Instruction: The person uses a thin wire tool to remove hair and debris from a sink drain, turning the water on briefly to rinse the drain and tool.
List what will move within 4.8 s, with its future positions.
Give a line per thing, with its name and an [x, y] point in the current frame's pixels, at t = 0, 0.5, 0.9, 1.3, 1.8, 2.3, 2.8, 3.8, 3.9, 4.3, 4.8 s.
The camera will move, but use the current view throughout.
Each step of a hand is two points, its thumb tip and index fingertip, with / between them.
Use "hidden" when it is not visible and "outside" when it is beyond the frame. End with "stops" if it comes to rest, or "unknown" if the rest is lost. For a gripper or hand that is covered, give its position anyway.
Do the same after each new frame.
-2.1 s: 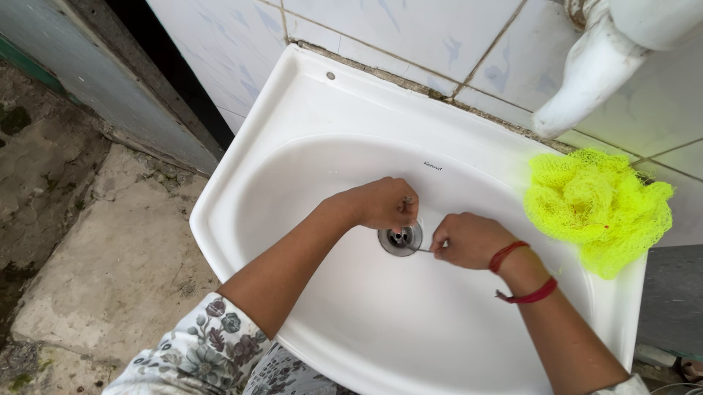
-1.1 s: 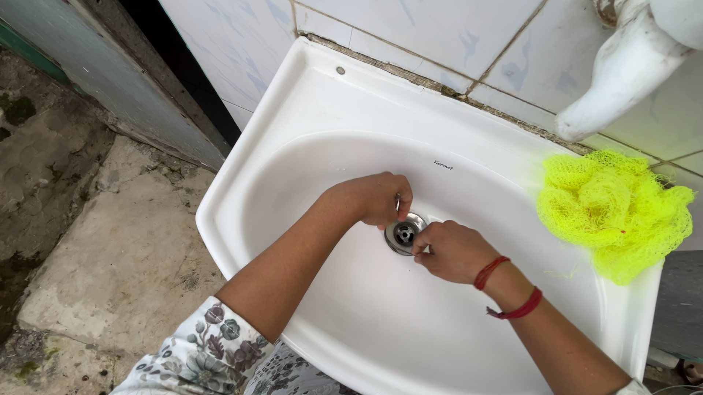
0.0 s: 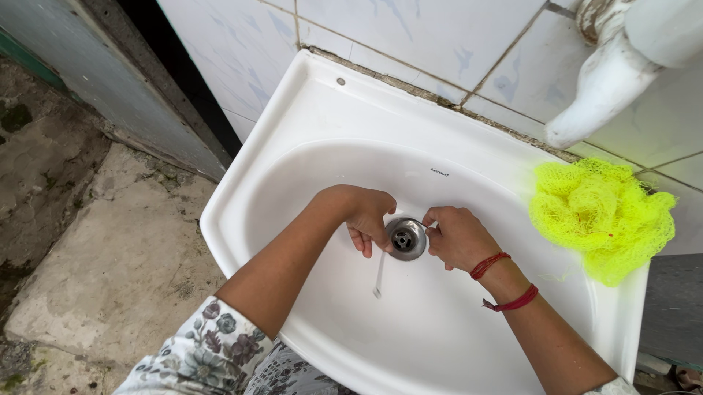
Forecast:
thin bent metal wire tool: [400, 218] [404, 208] [401, 215] [401, 229] [403, 215] [390, 219] [406, 226] [418, 251] [420, 247] [421, 238] [420, 248]
left hand: [384, 251]/[384, 209] [378, 250]/[371, 250] [367, 224]/[369, 224] [366, 229]/[367, 236] [380, 219]/[385, 212] [356, 215]/[361, 217] [366, 224]/[371, 224] [383, 240]/[382, 246] [391, 239]/[387, 243] [388, 237]/[391, 240] [378, 244]/[387, 242]
right hand: [432, 238]/[427, 231] [432, 222]/[427, 221] [435, 237]/[428, 238] [431, 248]/[427, 254] [427, 241]/[425, 244] [410, 243]/[410, 247] [424, 239]/[424, 245] [440, 267]/[441, 276] [439, 266]/[439, 272] [446, 255]/[442, 262] [441, 261]/[440, 268]

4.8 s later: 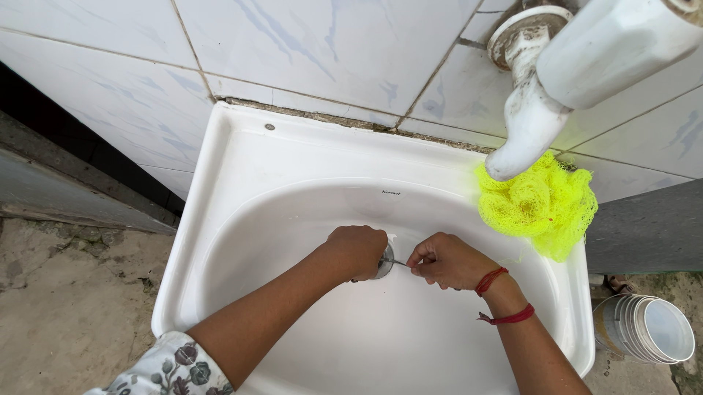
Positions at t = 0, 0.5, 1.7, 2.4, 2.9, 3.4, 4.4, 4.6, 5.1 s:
thin bent metal wire tool: [393, 262] [393, 258] [395, 254] [391, 248] [401, 246] [393, 275] [378, 240] [381, 239] [384, 242]
left hand: [354, 269]/[361, 264] [357, 267]/[363, 262] [367, 263]/[368, 262] [364, 261]/[367, 256] [373, 260]/[377, 257] [358, 273]/[360, 278] [346, 249]/[351, 239] [350, 254]/[354, 247] [355, 254]/[357, 250]
right hand: [416, 271]/[416, 276] [417, 268]/[417, 275] [417, 264]/[417, 270] [412, 259]/[412, 263] [423, 255]/[427, 263] [417, 283]/[420, 289] [401, 262]/[396, 258] [405, 258]/[401, 255] [409, 266]/[401, 264]

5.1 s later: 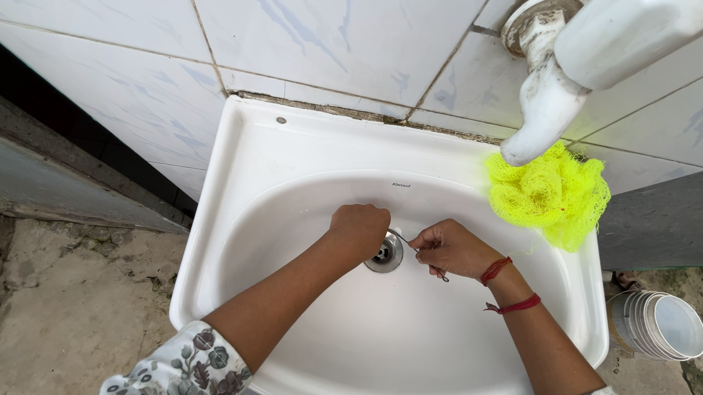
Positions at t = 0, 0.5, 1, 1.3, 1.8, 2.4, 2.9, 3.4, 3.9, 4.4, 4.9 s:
thin bent metal wire tool: [394, 233] [392, 229] [392, 234] [387, 255] [386, 254] [392, 228] [392, 231] [393, 225] [390, 225] [390, 251] [391, 261]
left hand: [365, 245]/[367, 240] [363, 240]/[366, 232] [362, 245]/[363, 241] [354, 258]/[361, 247] [349, 252]/[356, 249] [362, 241]/[368, 233] [363, 243]/[367, 234] [367, 238]/[371, 227] [364, 239]/[367, 228] [355, 255]/[362, 250] [346, 252]/[352, 254]
right hand: [420, 256]/[411, 255] [415, 253]/[408, 248] [415, 259]/[409, 258] [410, 266]/[404, 267] [408, 264]/[404, 261] [419, 249]/[412, 246] [414, 256]/[409, 251] [420, 247]/[414, 244] [412, 250]/[406, 243] [408, 265]/[402, 263] [404, 247]/[412, 252]

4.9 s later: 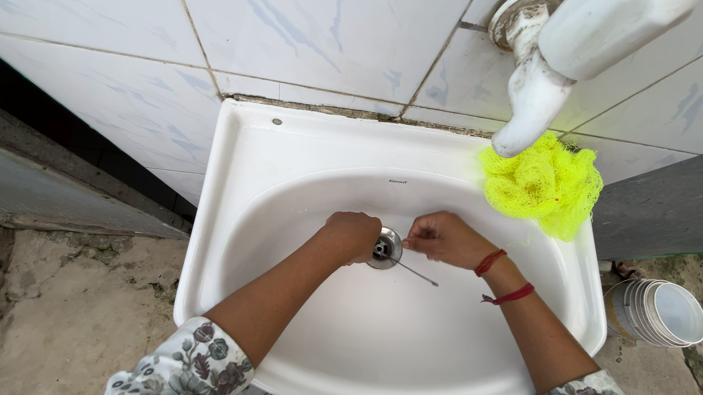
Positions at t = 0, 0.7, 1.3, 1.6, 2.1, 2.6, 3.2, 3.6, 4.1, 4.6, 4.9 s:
thin bent metal wire tool: [391, 259] [395, 260] [397, 257] [397, 259] [397, 260] [402, 254] [399, 249] [386, 235] [390, 237] [391, 251] [389, 255]
left hand: [346, 252]/[353, 253] [358, 255]/[364, 254] [359, 254]/[365, 254] [358, 254]/[363, 255] [359, 253]/[364, 257] [360, 249]/[374, 242] [362, 233]/[357, 239] [360, 221]/[358, 232] [369, 230]/[366, 241] [371, 240]/[369, 252] [371, 246]/[369, 255]
right hand: [404, 245]/[412, 249] [598, 325]/[536, 140] outside/[648, 246] outside/[655, 258] [672, 387]/[631, 272] [687, 372]/[639, 270] [399, 252]/[413, 241] [399, 255]/[406, 249] [407, 254]/[410, 251] [410, 262]/[419, 262] [411, 266]/[418, 265]

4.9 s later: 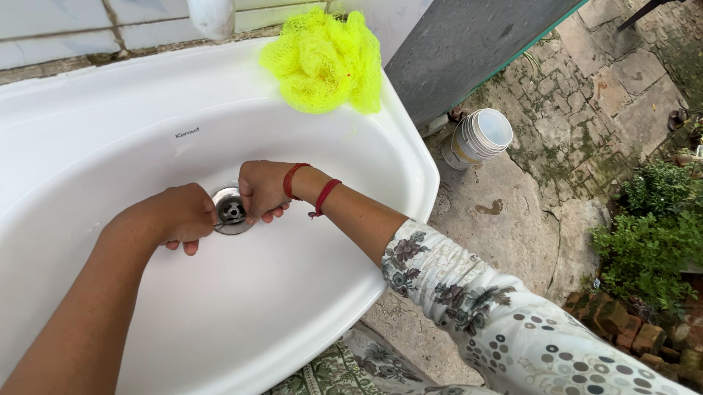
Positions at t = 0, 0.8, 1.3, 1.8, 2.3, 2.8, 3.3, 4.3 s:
thin bent metal wire tool: [224, 224] [222, 206] [223, 207] [222, 208] [221, 203] [223, 203] [221, 210] [215, 216]
left hand: [197, 226]/[203, 236] [191, 224]/[198, 237] [190, 229]/[196, 237] [195, 226]/[197, 229] [191, 225]/[196, 227] [193, 225]/[197, 226] [198, 230]/[199, 228] [185, 240]/[191, 240]
right hand: [254, 222]/[261, 217] [248, 209]/[258, 208] [246, 210]/[256, 207] [241, 210]/[251, 208] [239, 209]/[250, 205] [240, 211]/[251, 208] [238, 211]/[248, 212] [233, 222]/[242, 220]

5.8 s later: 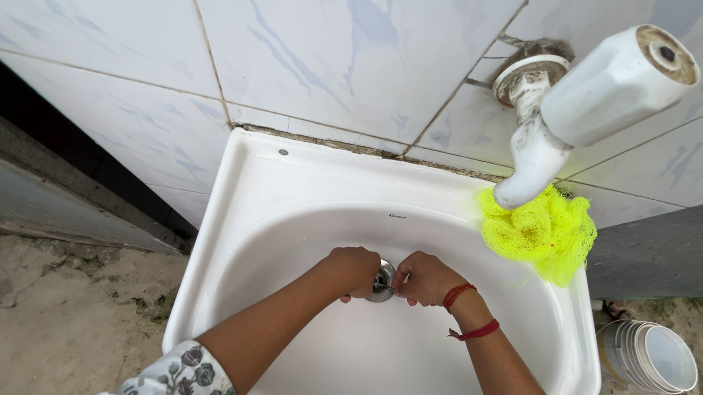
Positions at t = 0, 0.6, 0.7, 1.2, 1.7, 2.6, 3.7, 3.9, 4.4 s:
thin bent metal wire tool: [383, 286] [384, 277] [386, 274] [382, 287] [387, 284] [385, 284] [383, 272] [382, 273] [381, 289]
left hand: [352, 289]/[355, 289] [350, 284]/[354, 286] [352, 290]/[354, 287] [356, 288]/[350, 285] [359, 290]/[362, 283] [356, 281]/[359, 273] stops
right hand: [397, 294]/[401, 296] [402, 268]/[401, 270] [401, 260]/[399, 266] [403, 260]/[401, 258] [399, 265]/[395, 271] [405, 258]/[404, 261] [402, 254]/[395, 248] [403, 258]/[395, 254] [404, 264]/[401, 274]

